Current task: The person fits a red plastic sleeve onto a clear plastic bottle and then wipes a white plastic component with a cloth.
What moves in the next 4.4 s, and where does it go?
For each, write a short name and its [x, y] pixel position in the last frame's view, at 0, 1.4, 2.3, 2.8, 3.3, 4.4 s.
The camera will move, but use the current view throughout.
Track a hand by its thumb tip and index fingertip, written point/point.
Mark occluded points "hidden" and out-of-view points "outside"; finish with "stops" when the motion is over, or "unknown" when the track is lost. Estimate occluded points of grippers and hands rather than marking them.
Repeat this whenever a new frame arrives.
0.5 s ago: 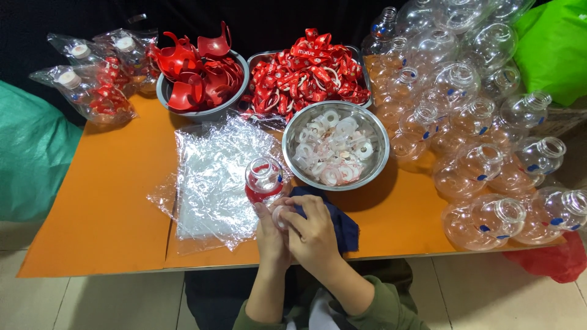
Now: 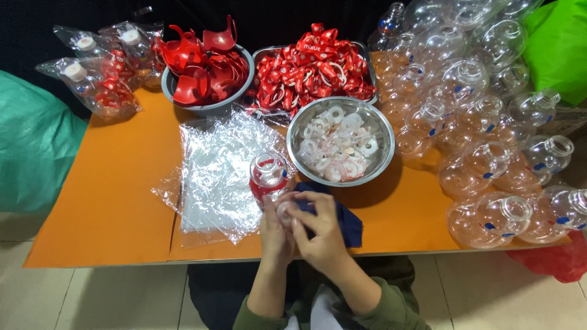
small translucent white round plastic component: [286, 212] [298, 210] stops
left hand: [264, 197]/[295, 194] [299, 211]/[297, 208] [293, 205]/[294, 202] [293, 208]/[293, 201] [300, 210]/[296, 200] [301, 212]/[299, 206]
right hand: [293, 218]/[283, 206] [300, 213]/[300, 190] stops

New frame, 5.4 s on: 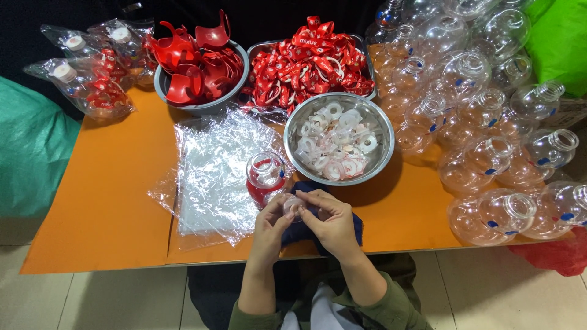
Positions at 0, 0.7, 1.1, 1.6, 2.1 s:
left hand: [294, 211]/[299, 206] [292, 204]/[297, 202] [294, 205]/[294, 201] [283, 201]/[287, 196] [292, 202]/[292, 190]

